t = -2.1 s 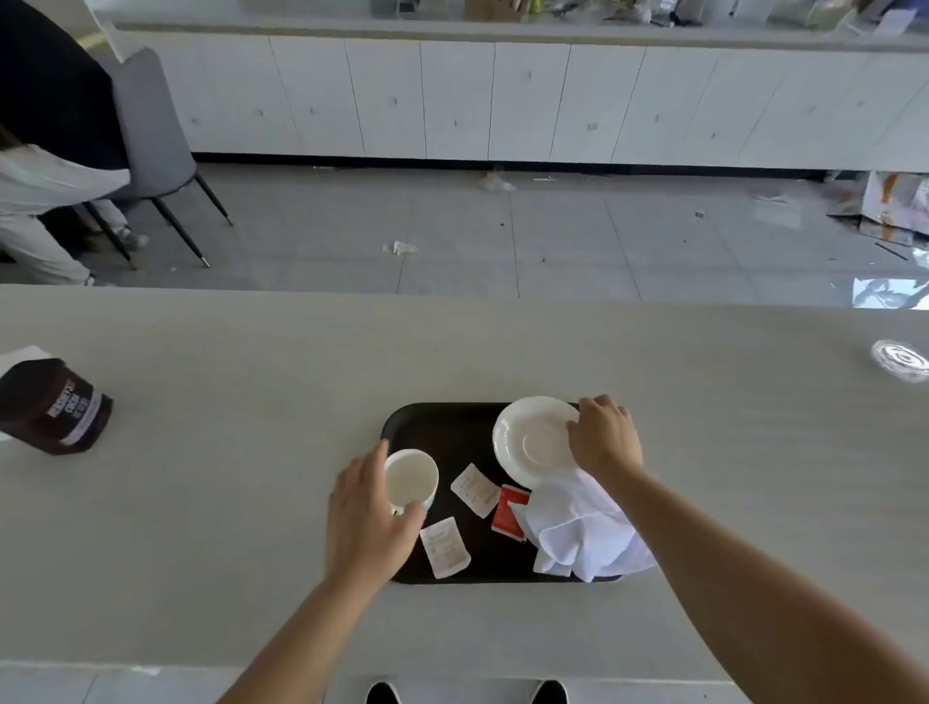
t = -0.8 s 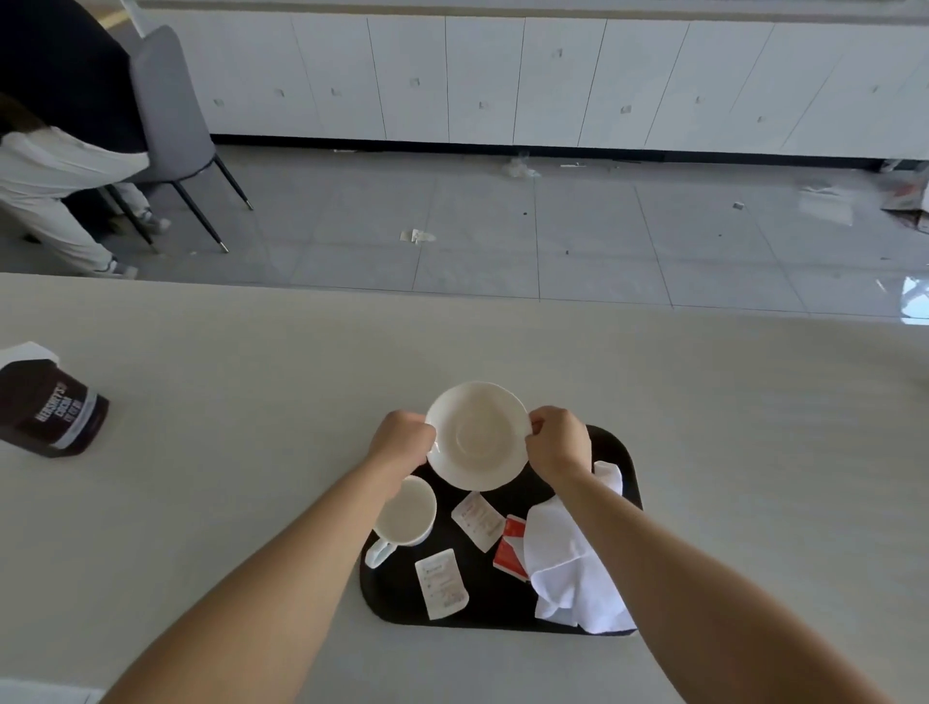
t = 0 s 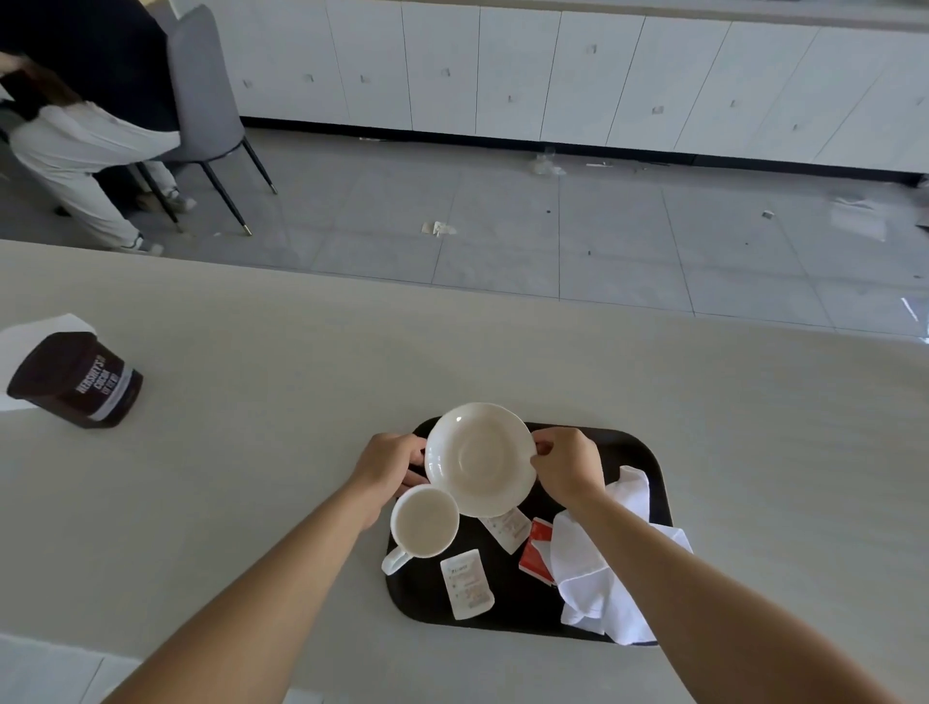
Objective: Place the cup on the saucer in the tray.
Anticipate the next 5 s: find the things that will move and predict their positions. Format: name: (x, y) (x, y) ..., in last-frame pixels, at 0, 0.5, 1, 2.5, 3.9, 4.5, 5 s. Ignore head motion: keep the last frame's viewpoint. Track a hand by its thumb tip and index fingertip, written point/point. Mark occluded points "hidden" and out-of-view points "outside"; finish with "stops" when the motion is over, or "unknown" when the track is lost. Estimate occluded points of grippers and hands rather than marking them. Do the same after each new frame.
white saucer: (480, 459) (468, 465) (467, 468) (459, 467) stops
white cup with handle: (425, 521) (425, 521) (425, 521) (425, 521) (459, 513) (459, 457) (457, 452)
left hand: (425, 451)/(435, 458) (404, 470)/(418, 475) (403, 476)/(418, 480) (381, 503)/(391, 504) (384, 564)/(381, 527) (387, 557)/(382, 516) (388, 560)/(381, 517)
right hand: (548, 468)/(527, 465) (526, 452)/(509, 434) (515, 451)/(500, 446) (510, 480)/(506, 467) (471, 571)/(470, 580) (460, 493)/(457, 505) (445, 493)/(445, 502)

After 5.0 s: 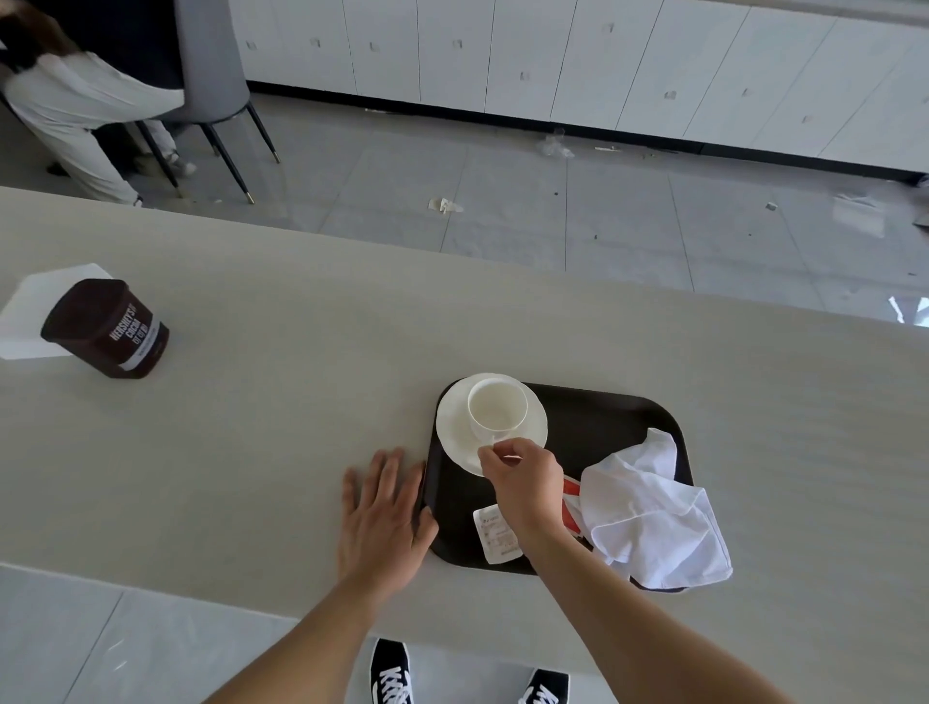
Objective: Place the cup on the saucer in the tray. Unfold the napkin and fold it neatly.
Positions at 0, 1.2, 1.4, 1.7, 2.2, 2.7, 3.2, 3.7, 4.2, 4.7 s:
white cloth napkin: (650, 515) (650, 515) (651, 516) (658, 521) outside (927, 558) (893, 512) (908, 528) (907, 533) (903, 541)
left hand: (422, 512)/(413, 472) (577, 519)/(570, 489) (629, 540)/(603, 485) (604, 507)/(615, 503) (834, 429)/(850, 383) (793, 382)/(812, 380) (783, 491)/(793, 477) (839, 568)/(772, 510) (841, 576)/(807, 498) (842, 574)/(806, 503)
right hand: (482, 448)/(483, 456) (679, 493)/(690, 461) (658, 517)/(678, 468) (687, 512)/(676, 502) outside outside outside outside outside outside

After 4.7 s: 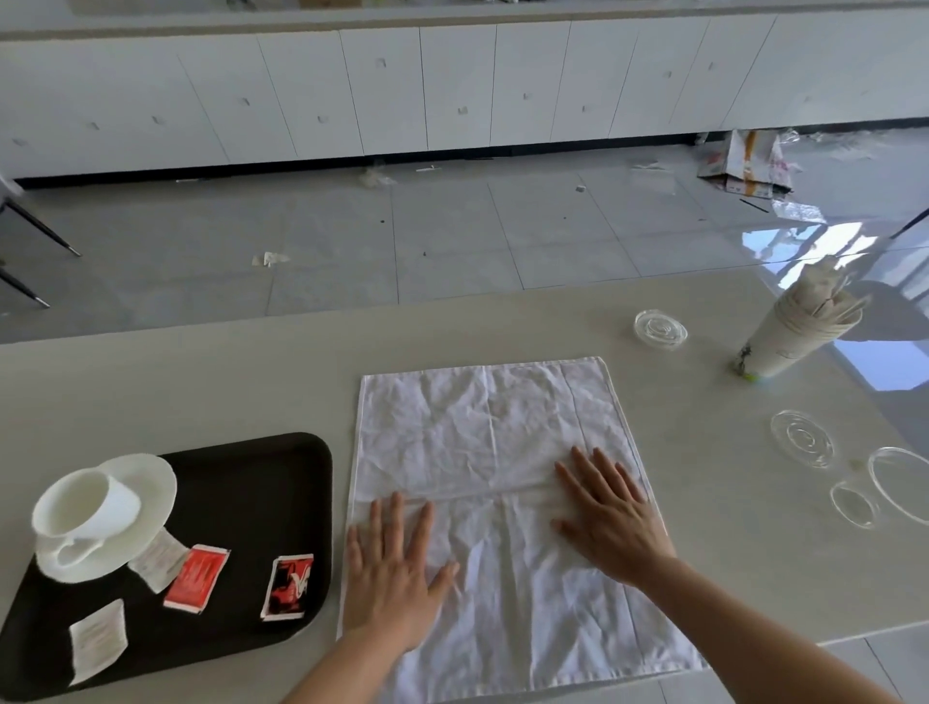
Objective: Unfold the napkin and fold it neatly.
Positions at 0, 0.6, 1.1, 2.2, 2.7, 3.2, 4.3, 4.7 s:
white cloth napkin: (501, 508) (497, 501) (498, 506) (498, 510) (497, 496) (487, 458) (484, 444) (482, 437)
left hand: (453, 559)/(422, 498) (452, 552)/(420, 495) outside/(395, 681) (378, 620)/(385, 600) (349, 507)/(352, 505) (352, 420)/(327, 441) (362, 387)/(350, 403) (416, 429)/(400, 403)
right hand: (558, 518)/(565, 462) (570, 533)/(573, 477) (644, 610)/(645, 590) (666, 584)/(669, 588) (638, 473)/(636, 476) (593, 387)/(592, 389) (582, 369)/(584, 372) (542, 400)/(545, 373)

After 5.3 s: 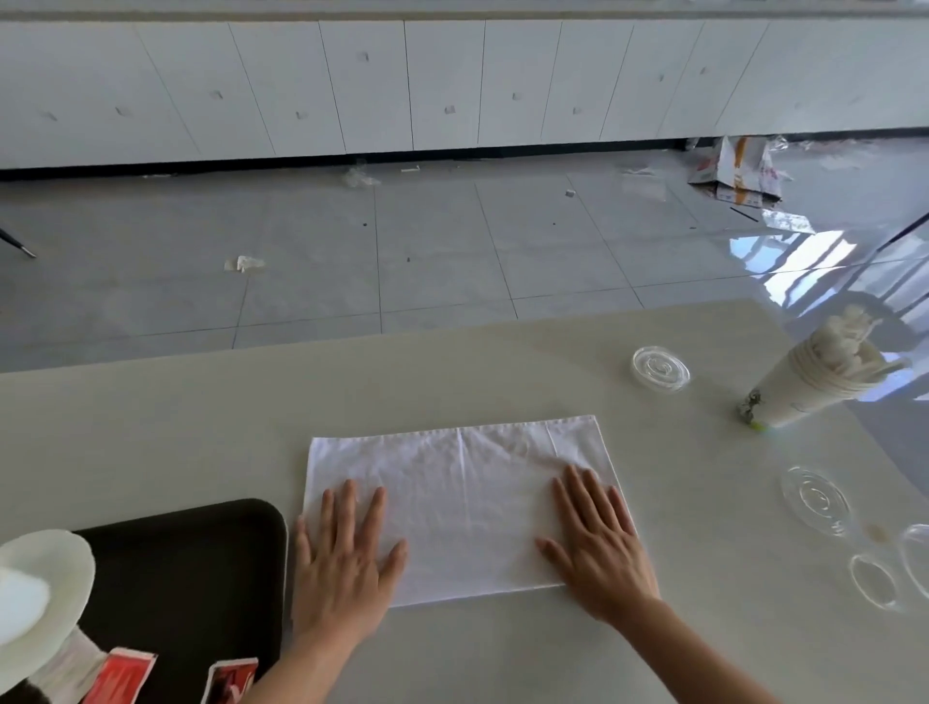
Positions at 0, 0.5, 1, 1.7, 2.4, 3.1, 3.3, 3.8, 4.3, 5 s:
white cloth napkin: (467, 509) (477, 541) (509, 565) (522, 572) (574, 567) (593, 554) (592, 543) (601, 555) (599, 557) (487, 581)
left hand: (399, 537)/(369, 499) (395, 588)/(348, 534) (383, 630)/(329, 619) (380, 613)/(375, 628) (572, 598)/(576, 597) (695, 604)/(697, 596) (703, 605)/(670, 582) (559, 556)/(540, 491) (573, 540)/(532, 472) (453, 590)/(408, 518)
right hand: (543, 533)/(565, 481) (563, 569)/(585, 504) (591, 599)/(614, 531) (592, 578)/(609, 530) (546, 485)/(559, 493) (644, 491)/(647, 491) (649, 501)/(652, 502) (659, 508)/(657, 488) (666, 555)/(682, 534) (560, 617)/(571, 603)

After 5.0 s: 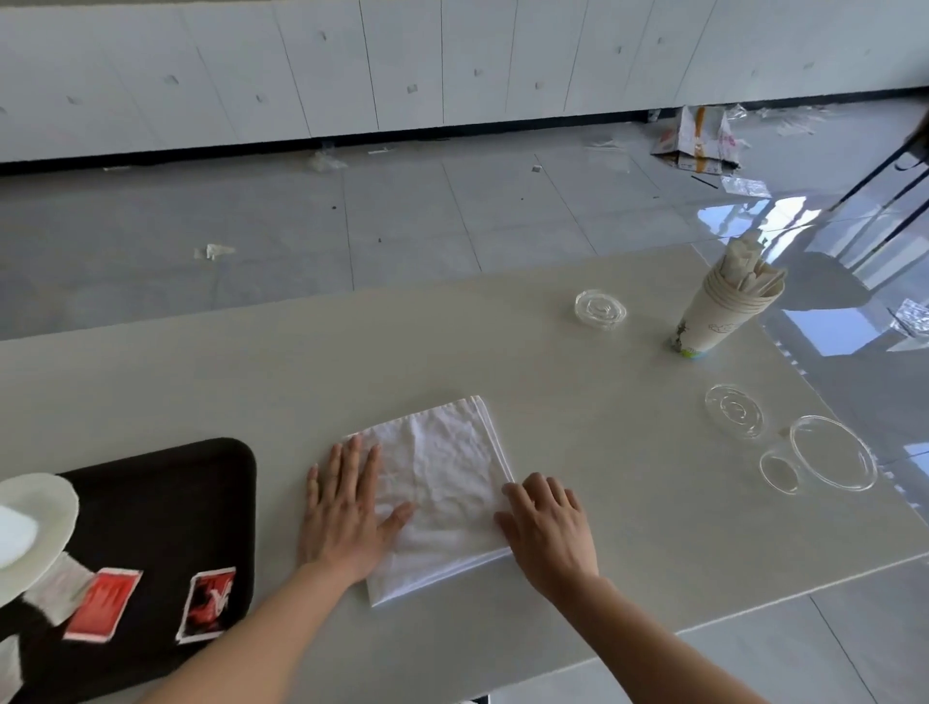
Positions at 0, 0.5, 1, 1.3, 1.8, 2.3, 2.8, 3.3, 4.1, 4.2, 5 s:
white cloth napkin: (438, 494) (424, 495) (424, 497) (422, 489) (423, 511) (425, 539) (419, 546) (417, 535) stops
left hand: (406, 499)/(366, 446) (432, 611)/(409, 532) (363, 617)/(385, 599) (360, 586)/(380, 567) (350, 618)/(370, 610) (378, 637)/(387, 580) (347, 571)/(341, 566) (334, 557)/(324, 532) (337, 549)/(317, 525) (346, 560)/(329, 525) (390, 543)/(363, 489)
right hand: (505, 520)/(514, 508) (499, 526)/(502, 523) (489, 561)/(496, 530) (505, 556)/(500, 534) (515, 534)/(511, 534) (512, 539)/(508, 545) (487, 498)/(488, 501) (470, 469)/(471, 470) (469, 474)/(473, 453) (474, 478)/(477, 454) (428, 519)/(451, 461)

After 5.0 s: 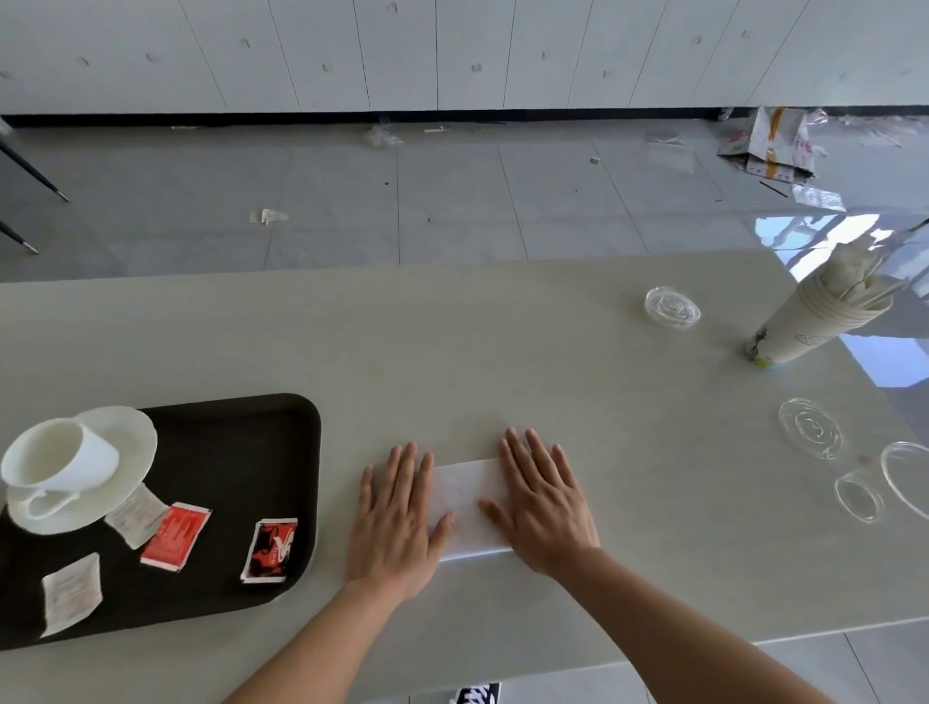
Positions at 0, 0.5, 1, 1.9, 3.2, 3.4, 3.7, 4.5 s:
white cloth napkin: (470, 508) (465, 510) (473, 506) (469, 512) (507, 486) (510, 488) (507, 493) (503, 507)
left hand: (446, 515)/(422, 460) (439, 515)/(402, 455) (417, 531)/(391, 534) (401, 538)/(403, 548) (534, 530)/(534, 525) (550, 552)/(549, 542) (553, 597)/(537, 530) (528, 573)/(504, 510)
right hand: (486, 497)/(510, 443) (492, 503)/(509, 444) (538, 518)/(555, 466) (464, 485)/(469, 453) (553, 506)/(552, 493) (562, 502)/(552, 496) (534, 468)/(531, 442) (525, 528)/(519, 470)

